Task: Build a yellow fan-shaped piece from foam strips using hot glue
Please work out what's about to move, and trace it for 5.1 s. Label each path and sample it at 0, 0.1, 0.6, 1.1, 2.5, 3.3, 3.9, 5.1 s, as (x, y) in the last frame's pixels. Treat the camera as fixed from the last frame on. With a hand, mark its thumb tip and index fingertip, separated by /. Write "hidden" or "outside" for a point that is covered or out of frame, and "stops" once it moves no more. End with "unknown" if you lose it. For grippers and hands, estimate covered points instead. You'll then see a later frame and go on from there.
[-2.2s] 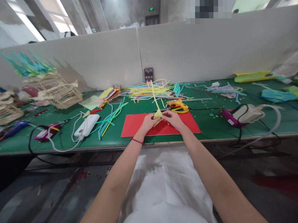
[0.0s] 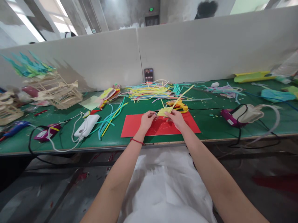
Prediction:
yellow fan-shaped foam piece: (164, 112) (164, 112) (164, 112) (164, 112) (160, 120) (160, 120) (159, 120) (160, 116)
yellow foam strip: (182, 96) (180, 96) (181, 96) (180, 96) (172, 96) (174, 99) (172, 99) (179, 101)
left hand: (156, 114)/(156, 114) (156, 114)/(156, 115) (155, 113)/(156, 114) (157, 114)/(157, 115) (161, 117)/(160, 118) (160, 118)/(160, 118) (160, 118)/(160, 118) (153, 109)/(157, 112)

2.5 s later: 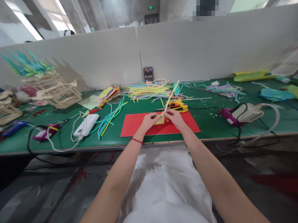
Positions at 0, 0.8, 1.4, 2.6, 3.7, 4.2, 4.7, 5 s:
yellow fan-shaped foam piece: (160, 119) (159, 119) (159, 119) (160, 116) (160, 115) (161, 113) (160, 112) (158, 111)
yellow foam strip: (171, 95) (174, 98) (172, 98) (179, 101) (183, 103) (186, 104) stops
left hand: (161, 117)/(160, 117) (160, 117)/(160, 118) (160, 117)/(160, 117) (153, 108)/(157, 112) (156, 112)/(156, 110) (155, 111)/(155, 110) (158, 115)/(157, 112) (158, 116)/(157, 112)
right hand: (162, 113)/(163, 114) (162, 114)/(163, 115) (162, 114)/(163, 114) (165, 110)/(167, 112) (163, 112)/(164, 112) (166, 109)/(165, 111) (167, 108)/(167, 110) (165, 111)/(165, 111)

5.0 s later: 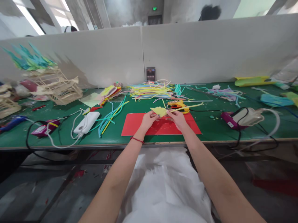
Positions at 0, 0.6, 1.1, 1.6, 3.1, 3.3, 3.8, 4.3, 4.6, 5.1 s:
yellow foam strip: (188, 107) (188, 108) (191, 108) (192, 107) (193, 112) (182, 106) (187, 109) (184, 107) (184, 107) (187, 110)

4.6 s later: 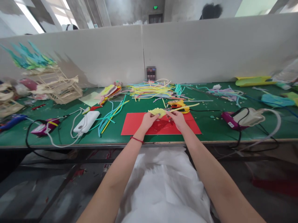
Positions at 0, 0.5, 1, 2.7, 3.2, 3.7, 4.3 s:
yellow fan-shaped foam piece: (158, 112) (156, 114) (150, 110) (146, 109) (144, 109) (146, 106) (153, 108)
yellow-handled scissors: (179, 110) (179, 110) (179, 110) (176, 120) (183, 113) (181, 119) (183, 120)
yellow foam strip: (184, 107) (187, 109) (173, 100) (162, 99) (160, 95) (163, 93) (175, 98)
left hand: (160, 115)/(160, 113) (161, 118)/(161, 114) (158, 113)/(158, 111) (153, 110)/(154, 110) (150, 107)/(150, 108) (154, 105)/(154, 107) (161, 109)/(161, 111)
right hand: (165, 112)/(167, 115) (164, 113)/(165, 116) (172, 111)/(170, 110) (179, 125)/(181, 121) (177, 111)/(182, 114) (172, 119)/(180, 123) (172, 118)/(181, 123)

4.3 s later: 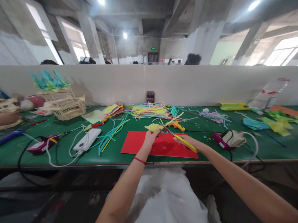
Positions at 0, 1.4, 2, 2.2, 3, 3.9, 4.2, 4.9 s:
yellow fan-shaped foam piece: (154, 128) (148, 125) (143, 128) (144, 128) (144, 127) (145, 129) (146, 129) (154, 130)
yellow-handled scissors: (181, 140) (176, 137) (151, 127) stops
yellow foam strip: (173, 120) hidden hidden hidden hidden (160, 128) (162, 124) (163, 127)
left hand: (161, 129)/(161, 131) (154, 127)/(154, 128) (148, 130)/(148, 129) (148, 130)/(148, 128) (148, 130)/(148, 127) (150, 131)/(150, 128) (152, 130)/(152, 128) (152, 130)/(153, 129)
right hand: (171, 138)/(179, 143) (169, 137)/(175, 140) (153, 128)/(154, 125) (159, 124)/(159, 124) (170, 133)/(168, 134) (161, 128)/(159, 129) stops

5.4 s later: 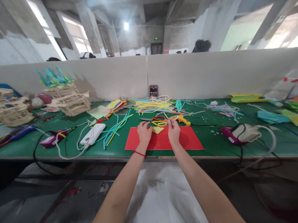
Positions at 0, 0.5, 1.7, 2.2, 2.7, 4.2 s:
yellow foam strip: (167, 118) (157, 125) (158, 125) (156, 125) (157, 126) (160, 127)
left hand: (151, 127)/(152, 123) (157, 127)/(158, 125) (153, 123)/(154, 125) (159, 127)/(159, 132) (160, 127)/(158, 133) (161, 128)/(159, 134)
right hand: (170, 120)/(168, 119) (160, 124)/(159, 124) (164, 122)/(162, 123) (160, 125)/(159, 125) (159, 126)/(159, 125) (162, 124)/(161, 125)

